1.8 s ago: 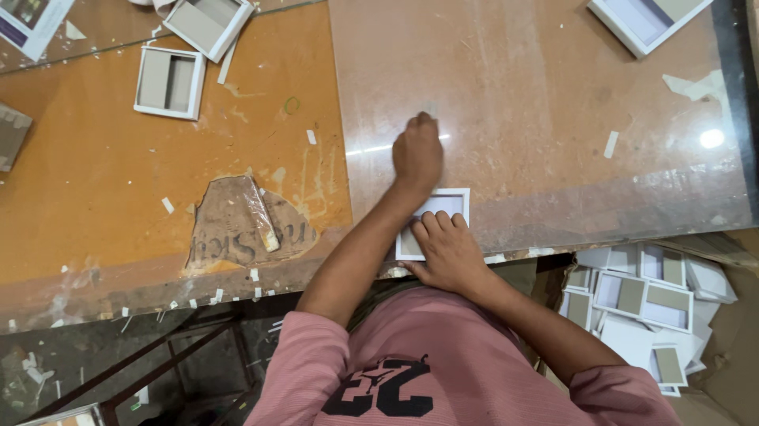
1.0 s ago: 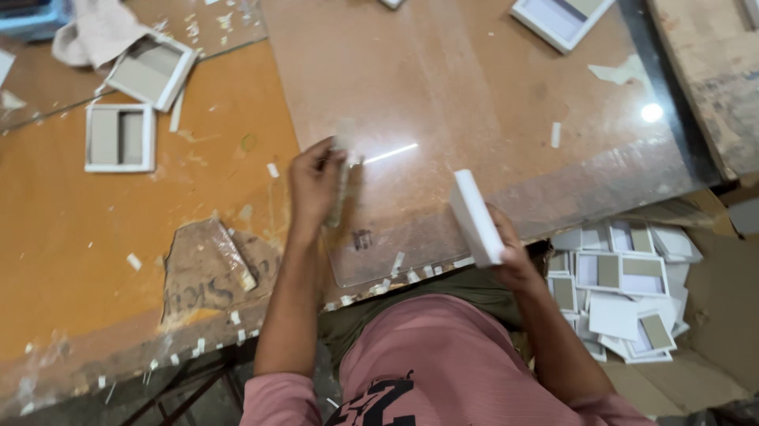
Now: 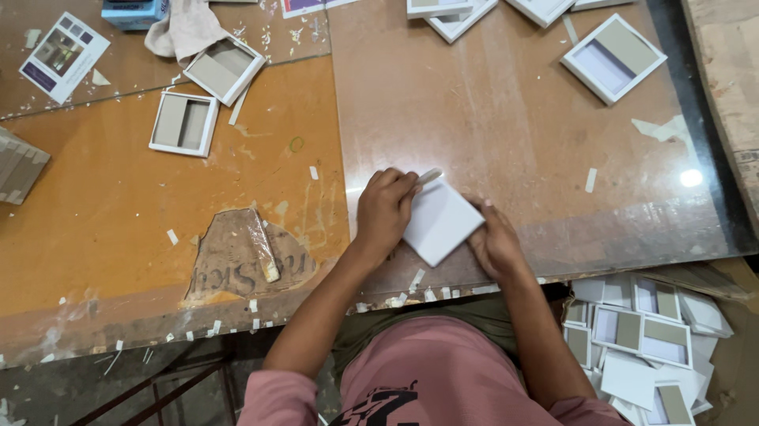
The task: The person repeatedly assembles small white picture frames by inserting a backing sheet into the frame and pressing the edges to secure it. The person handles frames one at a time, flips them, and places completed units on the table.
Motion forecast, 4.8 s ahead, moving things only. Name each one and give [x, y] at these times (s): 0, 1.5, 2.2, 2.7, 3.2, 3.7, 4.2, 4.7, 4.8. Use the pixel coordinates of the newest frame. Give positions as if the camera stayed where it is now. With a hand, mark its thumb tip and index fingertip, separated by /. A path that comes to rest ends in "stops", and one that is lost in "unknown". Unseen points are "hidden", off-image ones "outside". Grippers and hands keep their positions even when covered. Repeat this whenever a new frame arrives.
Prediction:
flat pale creasing stick: [409, 189] [392, 216] [391, 229] [415, 195] [437, 196] [421, 236] [375, 253] stops
small white frame with grey insert: [440, 220] [426, 198] [423, 199] [432, 213] [435, 206] [434, 207] [612, 290] hidden hidden
left hand: [414, 189]/[416, 180] [408, 222]/[426, 217] [401, 223]/[410, 206] [434, 196]/[442, 181] [462, 208]/[467, 201] [434, 251]/[444, 241] [393, 260]/[402, 247] [394, 254]/[403, 237] [397, 256]/[405, 238]
right hand: [492, 199]/[467, 192] [424, 243]/[472, 183] [421, 245]/[475, 189] [432, 253]/[475, 184] [441, 251]/[488, 175] [441, 253]/[471, 183] [584, 337]/[664, 309] [473, 189]/[493, 156] [434, 149]/[448, 111]

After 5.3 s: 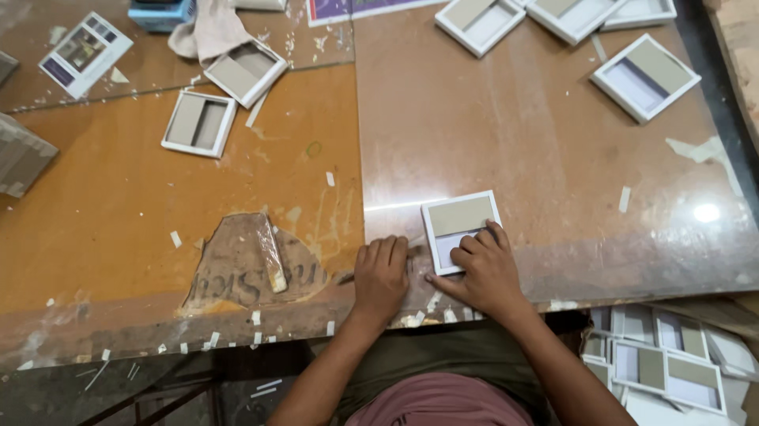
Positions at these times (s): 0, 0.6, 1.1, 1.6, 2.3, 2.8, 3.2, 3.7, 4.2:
flat pale creasing stick: [379, 266] [402, 301] [403, 215] [388, 295] [412, 229] [395, 309] [425, 214] [376, 272] [352, 275]
small white frame with grey insert: [463, 232] [454, 242] [461, 263] [470, 272] [458, 279] [456, 275] [461, 282] [456, 283] [443, 270]
left hand: [399, 256]/[402, 238] [419, 305]/[428, 285] [429, 226]/[438, 214] [402, 302]/[420, 292] [423, 236]/[443, 225] [398, 320]/[419, 307] [444, 231]/[460, 224] [388, 289]/[406, 282] [359, 275]/[369, 260]
right hand: [430, 272]/[456, 260] [433, 289]/[460, 270] [458, 310]/[478, 293] [471, 316]/[473, 296] [455, 326]/[481, 263] [470, 311]/[463, 266] [483, 314]/[465, 274] [478, 312]/[461, 274] [434, 321]/[439, 269]

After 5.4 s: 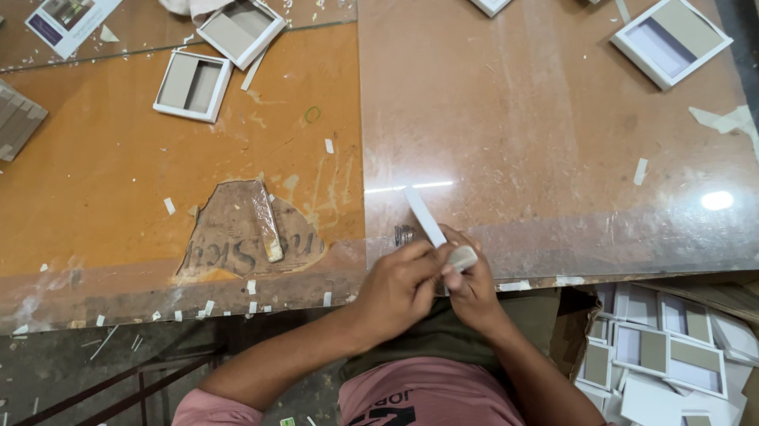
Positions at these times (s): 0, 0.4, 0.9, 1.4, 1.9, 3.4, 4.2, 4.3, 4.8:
flat pale creasing stick: [429, 270] [362, 179] [423, 275] [409, 226] [437, 286] [438, 164] [473, 156] [473, 183] [424, 208]
small white frame with grey insert: [427, 221] [425, 231] [432, 225] [451, 226] [431, 233] [483, 163] [473, 160] stops
left hand: [434, 272]/[453, 243] [391, 181]/[395, 164] [417, 273]/[440, 247] [410, 224]/[423, 201] [436, 292]/[455, 266] [464, 157]/[476, 147] [506, 166]/[512, 163] [500, 195]/[508, 192] [445, 214]/[458, 198]
right hand: [446, 276]/[438, 231] [448, 268]/[436, 238] [435, 277]/[435, 238] [454, 282]/[449, 252] [467, 290]/[441, 237] [471, 204]/[500, 181] [487, 206]/[514, 189] [490, 205]/[525, 183] [478, 212]/[511, 143]

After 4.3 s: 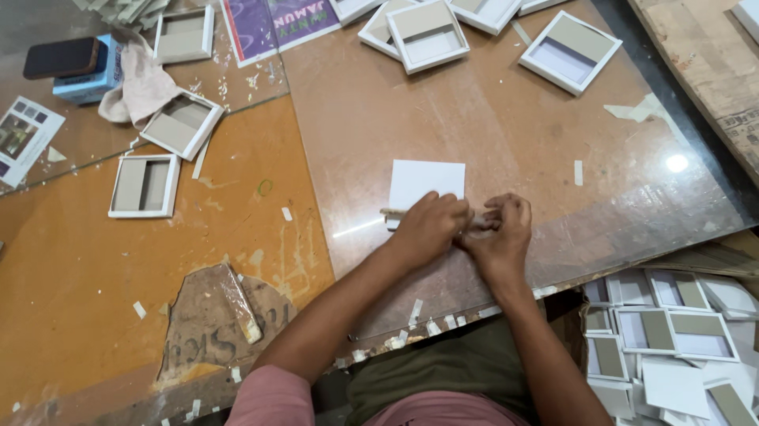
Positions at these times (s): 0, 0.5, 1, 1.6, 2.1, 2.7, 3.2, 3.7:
flat pale creasing stick: [432, 218] [391, 254] [386, 258] [385, 242] [355, 220] [361, 240] [375, 233] [382, 271]
small white frame with grey insert: [427, 196] [423, 202] [532, 260] hidden hidden hidden hidden hidden
small white frame with grey insert: [427, 34] [427, 34] [427, 34] [427, 34] [431, 149] [419, 232] [438, 247] [437, 248]
left hand: [459, 223]/[465, 219] [412, 254]/[420, 236] [407, 251]/[412, 236] [410, 228]/[408, 215] [377, 202]/[372, 193] [384, 223]/[382, 211] [396, 223]/[400, 212] [405, 262]/[413, 253]
right hand: [453, 234]/[478, 206] [443, 244]/[453, 175] [530, 317]/[571, 252] [461, 149]/[471, 133] [453, 193]/[448, 184] [435, 268]/[450, 231] [437, 287]/[442, 235] [438, 287]/[442, 247]

